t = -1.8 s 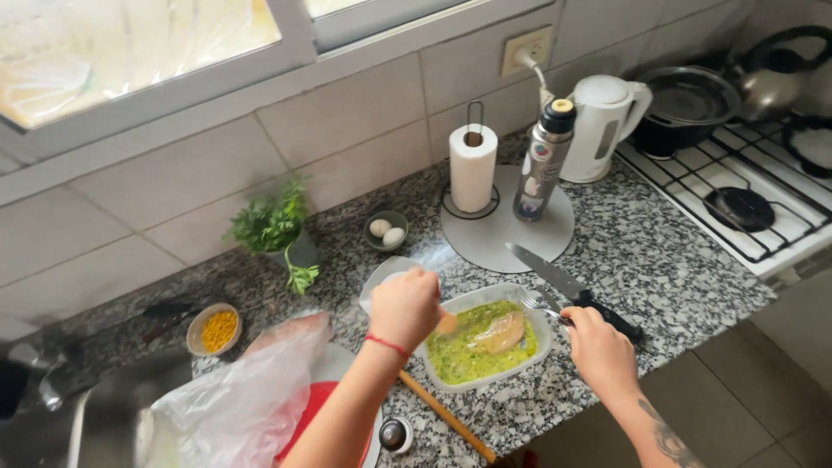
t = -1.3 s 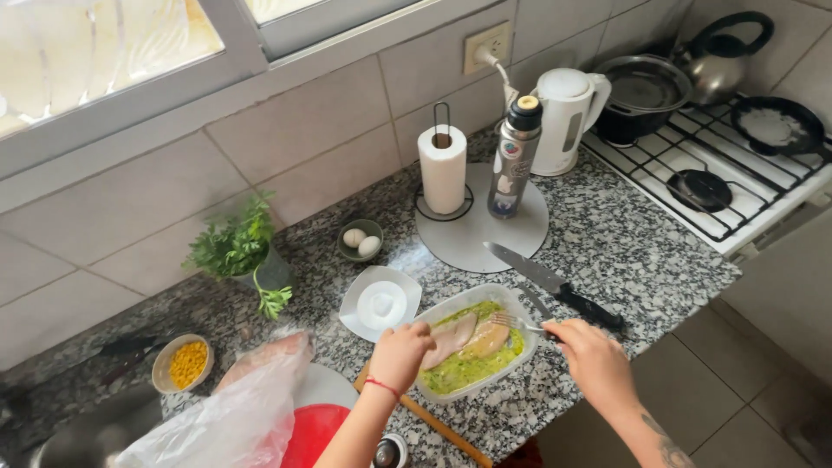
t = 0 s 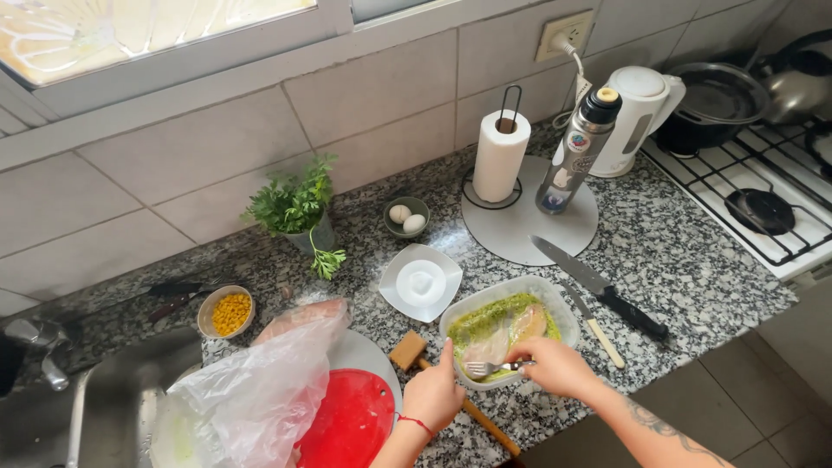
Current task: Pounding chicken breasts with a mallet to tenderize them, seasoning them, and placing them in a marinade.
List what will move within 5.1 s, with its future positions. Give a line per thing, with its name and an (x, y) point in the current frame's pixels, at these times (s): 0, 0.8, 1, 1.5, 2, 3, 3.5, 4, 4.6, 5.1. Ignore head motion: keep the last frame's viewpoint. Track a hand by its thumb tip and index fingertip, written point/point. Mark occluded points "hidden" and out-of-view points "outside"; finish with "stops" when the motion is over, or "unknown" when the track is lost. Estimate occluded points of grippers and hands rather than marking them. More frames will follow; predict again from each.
raw chicken fillet: (487, 348) (489, 317) (505, 318) stops
dark-handled metal fork: (502, 368) (551, 321) (565, 311) hidden hidden (479, 400) stops
clear plastic bag with chicken: (260, 390) (260, 390) (260, 390) (260, 390) (267, 389) (200, 398) (245, 382) stops
raw pink chicken fillet: hidden hidden hidden hidden hidden hidden (267, 449) (265, 466) (315, 437) (324, 442)
left hand: (454, 386)/(448, 338) (438, 379)/(427, 326) (440, 379)/(430, 327) (433, 385)/(420, 334) outside/(241, 459) (196, 464)/(159, 462) outside/(228, 467) outside (294, 462)/(286, 457) (292, 453)/(287, 417)
right hand: (524, 367)/(507, 364) (573, 333)/(553, 320) (588, 321)/(575, 309) (565, 331)/(543, 317) (524, 432)/(506, 422) outside/(271, 463) (250, 448)/(241, 415) (285, 442)/(277, 409) outside/(346, 455) outside

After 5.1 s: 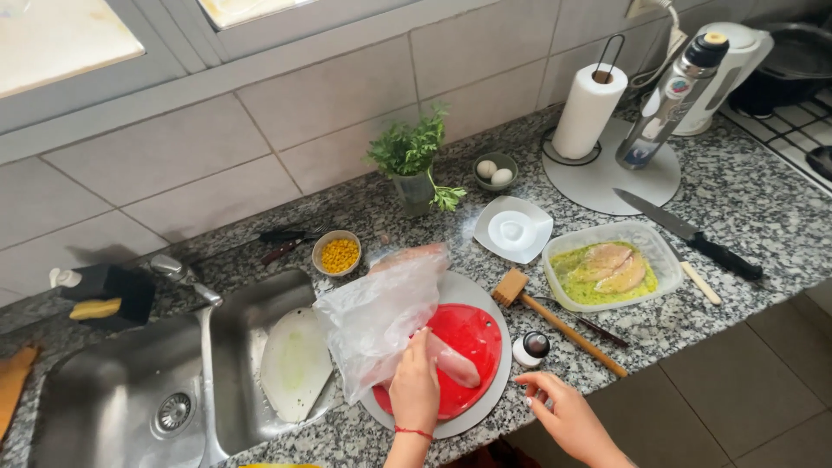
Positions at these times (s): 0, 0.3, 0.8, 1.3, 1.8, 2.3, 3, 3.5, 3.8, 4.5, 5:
clear plastic bag with chicken: (382, 309) (389, 322) (413, 326) (433, 330) stops
wooden meat mallet: (553, 319) (553, 319) (553, 319) (550, 321) (571, 315) (501, 380) (502, 376) (505, 370) (501, 365) (469, 369) (509, 368)
left hand: (433, 362)/(427, 331) (361, 353)/(343, 332) (415, 349)/(428, 342) (501, 416)/(483, 369) (506, 413)/(487, 371) (471, 429)/(456, 397) (474, 457)/(460, 418) (465, 441)/(446, 408) (468, 446)/(448, 410) stops
right hand: (529, 397)/(512, 384) (543, 388)/(541, 393) (535, 387)/(530, 389) (577, 356)/(579, 334) (588, 350)/(578, 339) (532, 415)/(533, 417) (520, 418)/(531, 425) (521, 412)/(527, 402) (517, 411)/(523, 396) (488, 395)/(492, 391) (526, 414)/(528, 399)

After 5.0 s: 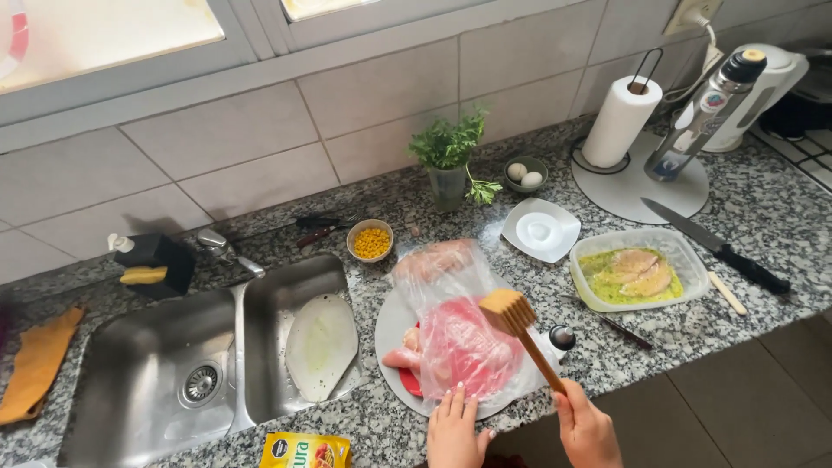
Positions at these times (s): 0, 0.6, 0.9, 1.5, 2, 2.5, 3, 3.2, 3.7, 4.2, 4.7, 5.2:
wooden meat mallet: (537, 356) (523, 345) (531, 359) (553, 368) (535, 377) (536, 378) (542, 360) (525, 371) (518, 366) (552, 368) (550, 374) (595, 430)
left hand: (490, 432)/(475, 396) (491, 434)/(475, 395) (492, 433)/(476, 395) (492, 432)/(478, 395) (494, 433)/(478, 396) (494, 433)/(478, 394) (493, 434)/(478, 396) (494, 437)/(478, 397) (495, 436)/(478, 397) (495, 436)/(479, 400) (487, 434)/(481, 399) (434, 440)/(436, 413)
right hand: (554, 399)/(555, 386) (545, 390)/(544, 375) (551, 402)/(550, 390) (571, 414)/(574, 404) (561, 416)/(567, 415) (560, 411)/(568, 411) (560, 402)/(563, 397) (553, 406)/(561, 411) (539, 394)/(545, 393) (569, 410)/(572, 410) (575, 424)/(579, 420) outside

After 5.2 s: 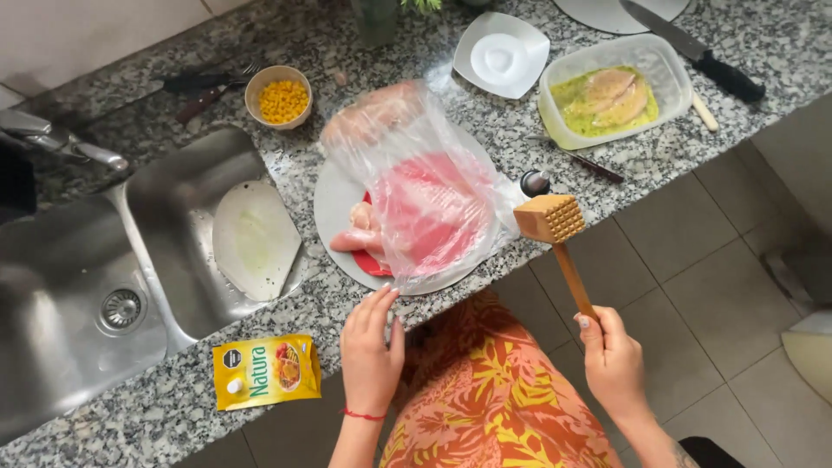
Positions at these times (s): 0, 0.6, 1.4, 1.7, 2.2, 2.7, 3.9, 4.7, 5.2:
wooden meat mallet: (569, 273) (567, 256) (515, 238) (513, 234) (507, 221) (494, 230) (515, 220) (525, 228) (515, 219)
left hand: (400, 319)/(398, 292) (411, 290)/(413, 264) (481, 275)/(464, 234) (480, 282)/(463, 238) (482, 287)/(464, 242) stops
right hand: (587, 321)/(581, 320) (586, 305)/(582, 306) (539, 270)/(543, 274) (536, 269)/(544, 270) (526, 258)/(534, 259) (515, 264)/(523, 266) (535, 262)/(539, 254) (542, 271)/(548, 269) (537, 259)/(542, 254)

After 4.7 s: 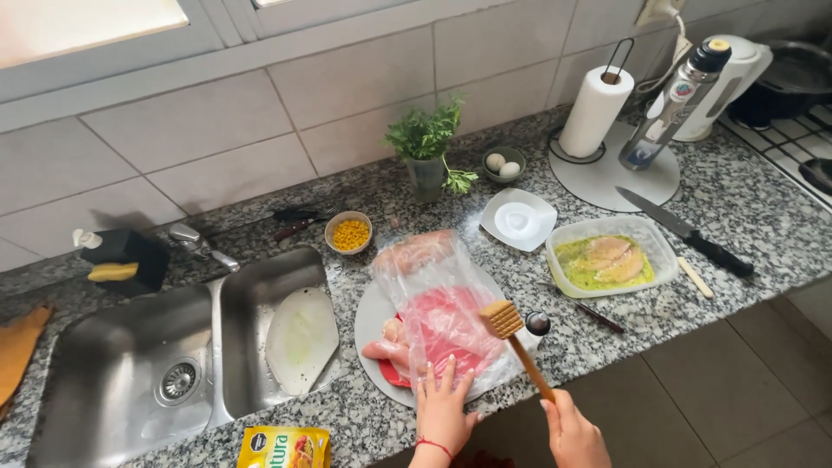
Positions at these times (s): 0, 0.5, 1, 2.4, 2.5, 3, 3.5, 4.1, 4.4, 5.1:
wooden meat mallet: (528, 363) (519, 354) (506, 357) (519, 371) (526, 363) (518, 351) (499, 370) (508, 361) (515, 363) (521, 371)
right hand: (542, 407)/(549, 406) (537, 394)/(543, 391) (527, 394)/(536, 396) (541, 412)/(552, 416) (541, 406)/(549, 406) (533, 390)/(540, 398) (519, 403)/(529, 406) (525, 399)/(535, 405) (533, 405)/(539, 403) (540, 404)/(552, 412)

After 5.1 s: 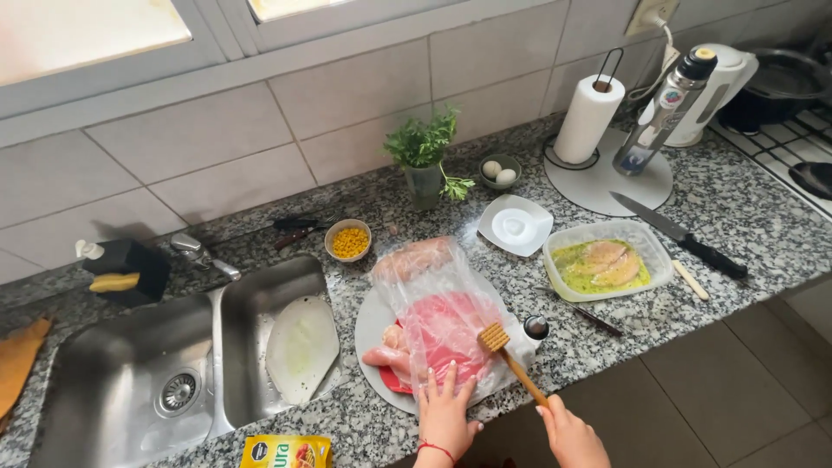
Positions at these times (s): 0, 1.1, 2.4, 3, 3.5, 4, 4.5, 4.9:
clear plastic bag with chicken: (437, 312) (437, 312) (439, 317) (382, 300) stops
raw pink chicken fillet: (454, 334) (454, 334) (454, 334) (454, 334) (470, 338) (477, 337) (491, 334) (511, 326)
wooden meat mallet: (521, 374) (522, 375) (541, 296) stops
salt shaker with dark metal cap: (533, 331) (533, 331) (533, 331) (534, 330) (561, 313) (587, 328) (590, 329) (594, 331)
left hand: (480, 427)/(474, 377) (478, 427)/(472, 377) (519, 387)/(504, 361) (309, 286)/(301, 280) (445, 333)/(433, 316) (459, 325)/(453, 324) (491, 311)/(486, 313) (510, 300)/(504, 303)
right hand: (541, 408)/(553, 416) (539, 409)/(550, 416) (568, 333)/(561, 307) (527, 341)/(529, 314) (558, 329)/(560, 308) (584, 342)/(591, 320) (589, 343)/(595, 319) (594, 342)/(597, 321)

